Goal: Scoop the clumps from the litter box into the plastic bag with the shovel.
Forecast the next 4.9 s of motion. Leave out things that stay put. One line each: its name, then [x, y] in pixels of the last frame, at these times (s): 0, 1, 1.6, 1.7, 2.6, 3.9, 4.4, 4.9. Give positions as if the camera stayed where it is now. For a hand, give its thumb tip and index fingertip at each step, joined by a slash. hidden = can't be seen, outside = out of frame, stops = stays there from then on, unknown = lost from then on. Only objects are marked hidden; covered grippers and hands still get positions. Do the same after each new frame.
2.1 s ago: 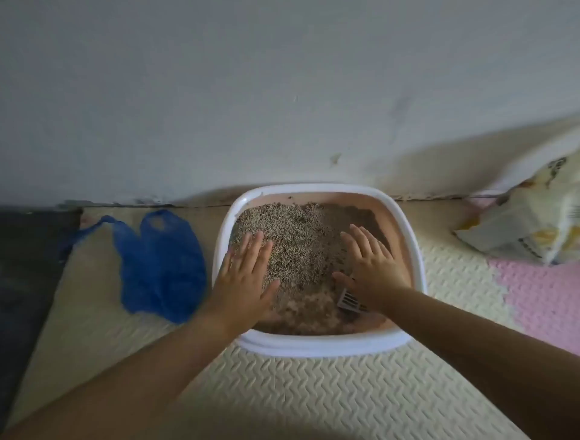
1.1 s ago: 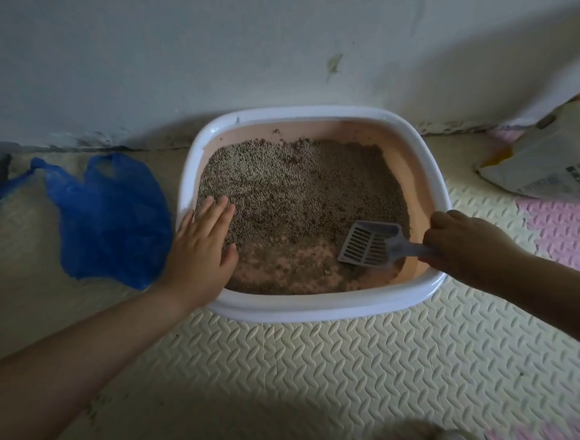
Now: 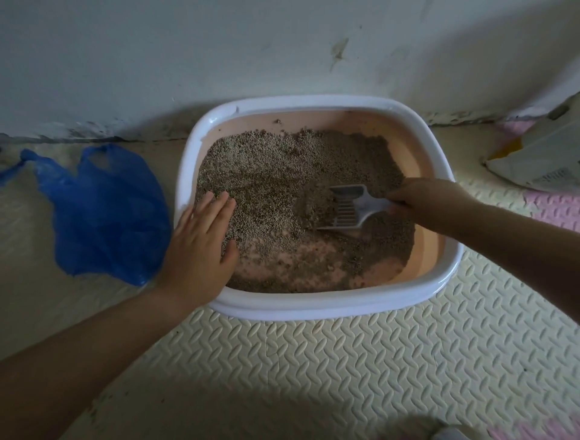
gray slotted litter scoop: [353, 207] [269, 185] [284, 181] [286, 176] [292, 166] [283, 174] [256, 176] [232, 181]
left hand: [232, 239]/[232, 201] [213, 236]/[194, 195] [213, 236]/[195, 197] [213, 237]/[195, 197] [212, 236]/[196, 197] [212, 237]/[196, 196] [166, 200]/[141, 165] [151, 193]/[123, 176]
right hand: [386, 203]/[387, 204] [303, 197]/[306, 194] [327, 198]/[328, 191] [329, 197]/[329, 190] [337, 190]/[338, 179] [327, 194]/[332, 184] [309, 199]/[311, 188] [287, 203]/[290, 192]

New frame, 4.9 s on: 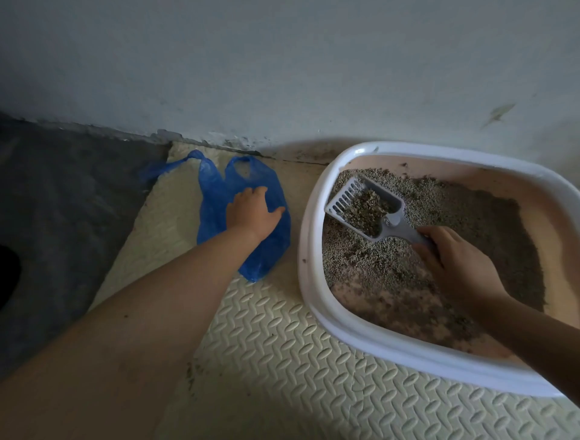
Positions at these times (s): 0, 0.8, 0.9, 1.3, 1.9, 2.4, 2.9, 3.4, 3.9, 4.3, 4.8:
gray slotted litter scoop: [378, 214] [376, 210] [378, 210] [384, 221] [398, 219] [386, 217] [388, 220] [383, 217] [396, 201] [387, 208] [348, 217]
blue plastic bag: [237, 218] [233, 213] [233, 210] [269, 219] [266, 247] [266, 247] [258, 252] [246, 254] [264, 194] [281, 208] [289, 239]
left hand: [283, 205]/[263, 185] [258, 227]/[267, 199] [256, 221]/[264, 196] [244, 257]/[262, 235] [283, 204]/[283, 179] [280, 212]/[279, 195] [275, 219]/[268, 207] [262, 214]/[260, 212] [225, 192]/[234, 189] [249, 213]/[256, 215] [270, 248]/[280, 245]
right hand: [414, 245]/[417, 235] [416, 241]/[417, 230] [419, 242]/[419, 231] [427, 253]/[428, 239] [442, 252]/[440, 239] [428, 247]/[429, 236] [429, 249]/[429, 237] [426, 247]/[426, 234] [444, 234]/[444, 218] [448, 234]/[438, 220] [399, 231]/[391, 219]

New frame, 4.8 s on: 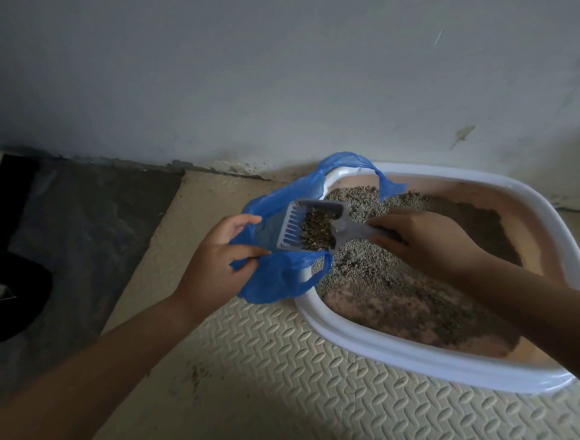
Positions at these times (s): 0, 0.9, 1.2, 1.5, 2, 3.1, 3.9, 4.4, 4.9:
gray slotted litter scoop: [326, 227] [279, 240] [271, 247] [267, 243] [290, 243] [414, 269] [361, 253] [360, 250] [378, 239]
blue plastic bag: [276, 247] [249, 253] [247, 254] [250, 260] [254, 264] [269, 259] [262, 260] stops
left hand: [259, 254]/[268, 252] [245, 289]/[254, 280] [240, 290]/[250, 281] [237, 290]/[247, 282] [244, 283]/[254, 275] [299, 205]/[301, 193] [272, 204]/[256, 170] [259, 213]/[251, 181] [250, 208]/[254, 186]
right hand: [367, 236]/[364, 227] [312, 248]/[310, 237] [309, 252]/[295, 243] [313, 249]/[289, 238] [326, 249]/[318, 235] [442, 266]/[440, 267] [379, 261]/[390, 273] [385, 266]/[394, 270] [412, 267]/[420, 272]

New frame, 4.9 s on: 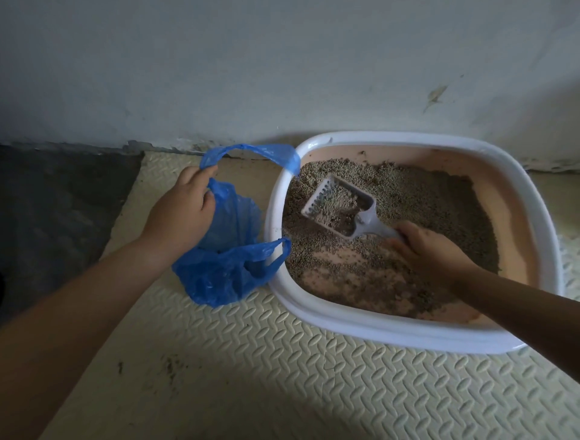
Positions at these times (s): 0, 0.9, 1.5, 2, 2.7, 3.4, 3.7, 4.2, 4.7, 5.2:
gray slotted litter scoop: [352, 213] [352, 200] [347, 197] [349, 197] [315, 192] [233, 224] [238, 219] [217, 236] [226, 238] [329, 219]
blue plastic bag: [227, 247] [224, 238] [226, 241] [230, 237] [222, 232] [210, 246] [211, 246] [207, 244] [210, 243] [228, 237]
left hand: [210, 188]/[213, 164] [222, 176]/[221, 144] [218, 205]/[211, 158] [207, 209]/[204, 195] [194, 236]/[190, 187] [185, 255]/[168, 191] [180, 262]/[165, 195] [181, 258]/[166, 193] [181, 257]/[166, 190] [210, 237]/[190, 174]
right hand: [386, 240]/[394, 244] [397, 228]/[399, 226] [388, 227]/[390, 227] [392, 228]/[393, 226] [364, 217]/[364, 217] [271, 218]/[287, 222] [278, 211]/[294, 213] [263, 239]/[261, 233] [264, 235]/[252, 229] [379, 228]/[365, 216]

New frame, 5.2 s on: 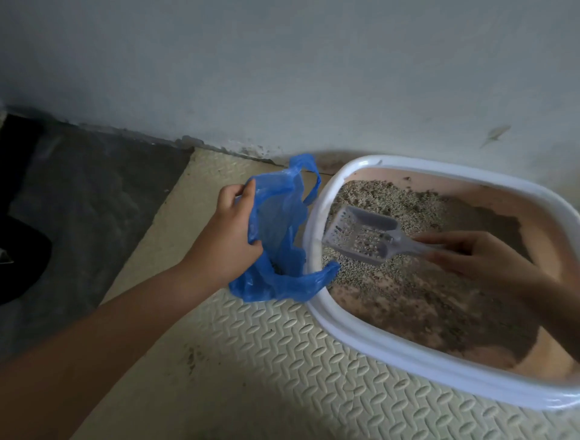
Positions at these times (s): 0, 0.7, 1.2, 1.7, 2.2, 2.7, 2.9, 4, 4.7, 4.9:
gray slotted litter scoop: [374, 239] [413, 230] [378, 216] [394, 223] [417, 225] [418, 215] [416, 219] [378, 217] [272, 228] [266, 219]
blue plastic bag: [276, 240] [288, 237] [290, 233] [295, 238] [293, 244] [292, 244] [292, 244] [286, 240] [266, 246] [264, 245]
left hand: [259, 238]/[251, 176] [276, 238]/[272, 178] [279, 237]/[277, 179] [287, 242]/[286, 182] [284, 251]/[283, 188] [282, 253]/[280, 190] [282, 253]/[280, 189] [271, 245]/[267, 182] [241, 249]/[234, 186] [238, 248]/[228, 183]
right hand: [426, 256]/[413, 242] [431, 230]/[435, 240] [395, 228]/[395, 229] [421, 242]/[424, 254] [455, 254]/[454, 257] [462, 244]/[458, 244] [463, 245]/[457, 243] [429, 240]/[425, 238] [298, 230]/[295, 218] [334, 236]/[307, 219]

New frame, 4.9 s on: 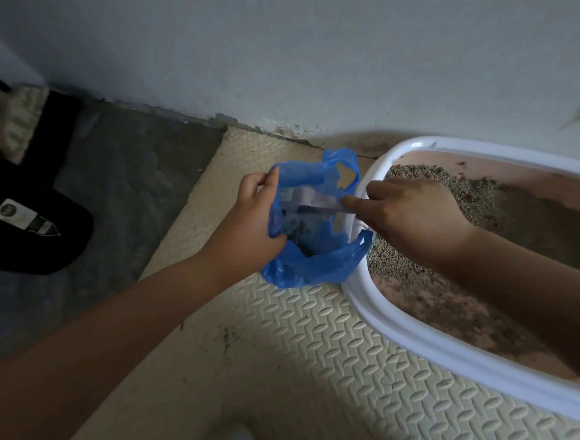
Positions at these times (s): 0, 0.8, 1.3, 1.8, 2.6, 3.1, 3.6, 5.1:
gray slotted litter scoop: [310, 203] [382, 205] [499, 251] [411, 221] [408, 219] [434, 214] [459, 210] [356, 209]
blue plastic bag: [310, 230] [314, 230] [336, 230] [330, 225] [327, 224] [335, 228] [336, 232] [311, 239]
left hand: [283, 232]/[275, 163] [297, 233]/[288, 165] [329, 235]/[324, 167] [315, 235]/[314, 171] [310, 234]/[305, 170] [320, 237]/[316, 171] [324, 239]/[321, 172] [287, 241]/[281, 169]
right hand: [384, 224]/[356, 205] [435, 236]/[430, 210] [537, 256]/[545, 257] [438, 230]/[439, 223] [441, 243]/[436, 226] [478, 242]/[474, 224] [513, 244]/[511, 218] [410, 218]/[398, 206]

